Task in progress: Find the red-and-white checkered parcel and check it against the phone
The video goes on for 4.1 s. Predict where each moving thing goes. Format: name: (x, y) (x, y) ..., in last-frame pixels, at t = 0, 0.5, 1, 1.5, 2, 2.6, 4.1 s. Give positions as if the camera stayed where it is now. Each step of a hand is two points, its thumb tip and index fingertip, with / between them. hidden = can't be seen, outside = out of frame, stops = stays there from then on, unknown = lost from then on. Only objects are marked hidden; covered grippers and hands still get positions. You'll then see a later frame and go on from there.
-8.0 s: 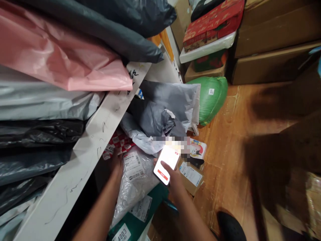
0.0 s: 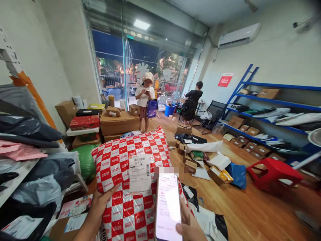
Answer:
red-and-white checkered parcel: (133, 184) (131, 178) (123, 178) (123, 178) (123, 180) (123, 182) (129, 181)
smartphone: (168, 208) (162, 198) (170, 204) (167, 203) (160, 197) stops
left hand: (119, 184)/(117, 177) (119, 185)/(112, 174) (114, 186)/(109, 182) (115, 187)/(107, 184) unknown
right hand: (176, 222)/(168, 189) (169, 200)/(165, 181) (169, 174)/(160, 185) (168, 173)/(158, 185) (169, 186)/(159, 180) (164, 193)/(162, 181) (162, 212)/(165, 179)

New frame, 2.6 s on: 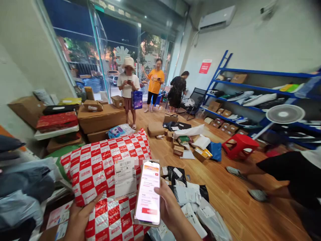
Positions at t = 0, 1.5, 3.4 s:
red-and-white checkered parcel: (110, 184) (117, 182) (103, 180)
smartphone: (149, 192) (151, 191) (151, 186)
left hand: (103, 194)/(95, 184) (105, 191)/(96, 179) (98, 187)/(88, 180)
right hand: (155, 188)/(152, 175) (153, 210)/(155, 173) (157, 180)/(156, 168)

